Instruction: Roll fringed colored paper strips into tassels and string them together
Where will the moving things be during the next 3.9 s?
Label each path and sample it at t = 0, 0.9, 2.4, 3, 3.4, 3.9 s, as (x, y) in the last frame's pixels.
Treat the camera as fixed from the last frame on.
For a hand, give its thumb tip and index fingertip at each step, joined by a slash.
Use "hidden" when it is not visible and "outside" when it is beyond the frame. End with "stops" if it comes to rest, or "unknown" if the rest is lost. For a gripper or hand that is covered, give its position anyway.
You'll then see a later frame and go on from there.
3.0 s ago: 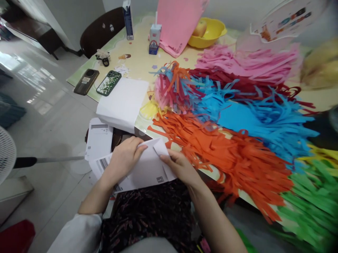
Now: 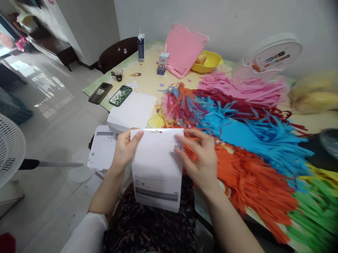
white printed garland envelope: (157, 167) (145, 117) (144, 112) (149, 113) (152, 115) (158, 145)
multicolored tassel bundle: (177, 105) (170, 102) (176, 135) (173, 134) (174, 132) (195, 141)
left hand: (143, 132)/(144, 136) (150, 134)/(148, 124) (149, 132)/(155, 127) (152, 135)/(158, 129) (156, 138)/(163, 132) (150, 145)/(161, 118)
right hand: (171, 153)/(172, 137) (167, 105)/(170, 94) (161, 150)/(154, 137) (158, 147)/(152, 139) (154, 142)/(149, 138) (168, 164)/(149, 159)

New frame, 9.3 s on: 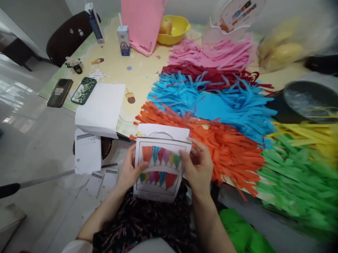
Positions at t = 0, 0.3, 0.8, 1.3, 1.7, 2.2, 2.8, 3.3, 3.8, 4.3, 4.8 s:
white printed garland envelope: (160, 164) (158, 168) (158, 174) (160, 176) (159, 177) (159, 180) (161, 181) (162, 185) (163, 188) (162, 185) (146, 170)
left hand: (149, 161)/(143, 146) (140, 151)/(137, 139) (138, 149)/(138, 149) (141, 152)/(139, 151) (142, 153)/(142, 140) (146, 156)/(148, 155) (150, 155)/(155, 155) (149, 161)/(155, 160) (146, 169)/(156, 167) (145, 166)/(155, 164) (138, 161)/(142, 156)
right hand: (179, 151)/(186, 141) (179, 153)/(184, 146) (183, 154)/(182, 154) (185, 156)/(185, 148) (184, 158)/(178, 154) (179, 159)/(174, 155) (182, 158)/(174, 157) (184, 166)/(174, 164) (188, 181)/(176, 170) (182, 175)/(175, 168) (163, 162)/(154, 158)

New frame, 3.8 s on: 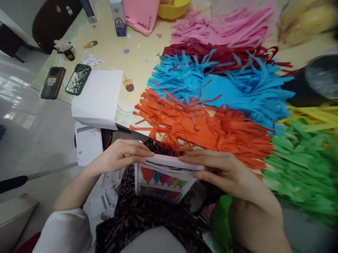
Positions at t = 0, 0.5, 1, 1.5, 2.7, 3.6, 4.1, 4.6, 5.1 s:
white printed garland envelope: (164, 179) (163, 176) (146, 162) (111, 161) (111, 151) (109, 157) (109, 156) (112, 152) (112, 154)
left hand: (145, 160)/(156, 158) (145, 157)/(155, 155) (137, 153)/(142, 147) (107, 157)/(112, 151) (116, 138)/(119, 140) (117, 139)/(119, 142) (117, 140)/(119, 142) (120, 139)/(123, 140) (121, 139)/(123, 141)
right hand: (191, 171)/(178, 161) (184, 165)/(177, 158) (164, 152)/(154, 149) (121, 140)/(115, 134) (124, 128)/(118, 124) (113, 121)/(107, 118) (121, 122)/(119, 115) (123, 123)/(119, 119) (119, 122)/(114, 118)

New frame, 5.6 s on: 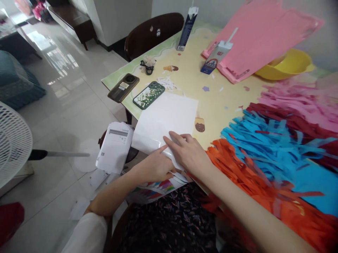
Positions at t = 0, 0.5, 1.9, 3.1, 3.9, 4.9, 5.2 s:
white printed garland envelope: (157, 186) (158, 187) hidden (155, 188) outside outside outside
right hand: (174, 147)/(164, 138) (172, 146)/(164, 142) (147, 131)/(140, 130) (147, 132)/(140, 130) outside/(325, 239) outside/(299, 233) outside

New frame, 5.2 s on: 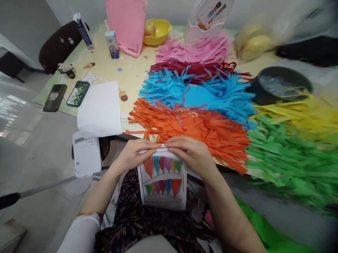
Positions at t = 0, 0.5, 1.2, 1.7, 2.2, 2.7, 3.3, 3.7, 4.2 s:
white printed garland envelope: (163, 177) (163, 179) (159, 176) (129, 159) (130, 158) (88, 246) hidden hidden hidden
smartphone in dark olive case: (55, 97) (55, 97) (55, 97) (55, 97) (55, 97) (55, 97) (46, 98) (99, 116) (141, 118)
left hand: (157, 151)/(162, 147) (159, 157)/(155, 147) (153, 161)/(159, 158) (119, 160)/(116, 155) (123, 161)/(118, 152) (74, 183)/(68, 184) (52, 98)/(45, 97) (84, 118)/(103, 108) (129, 115)/(146, 108)
right hand: (168, 149)/(164, 149) (169, 155)/(158, 150) (167, 161)/(173, 140) (133, 156)/(137, 140) (130, 158)/(132, 149) (129, 164)/(128, 144) (138, 151)/(135, 140) (138, 145)/(137, 132) (158, 136)/(160, 120)

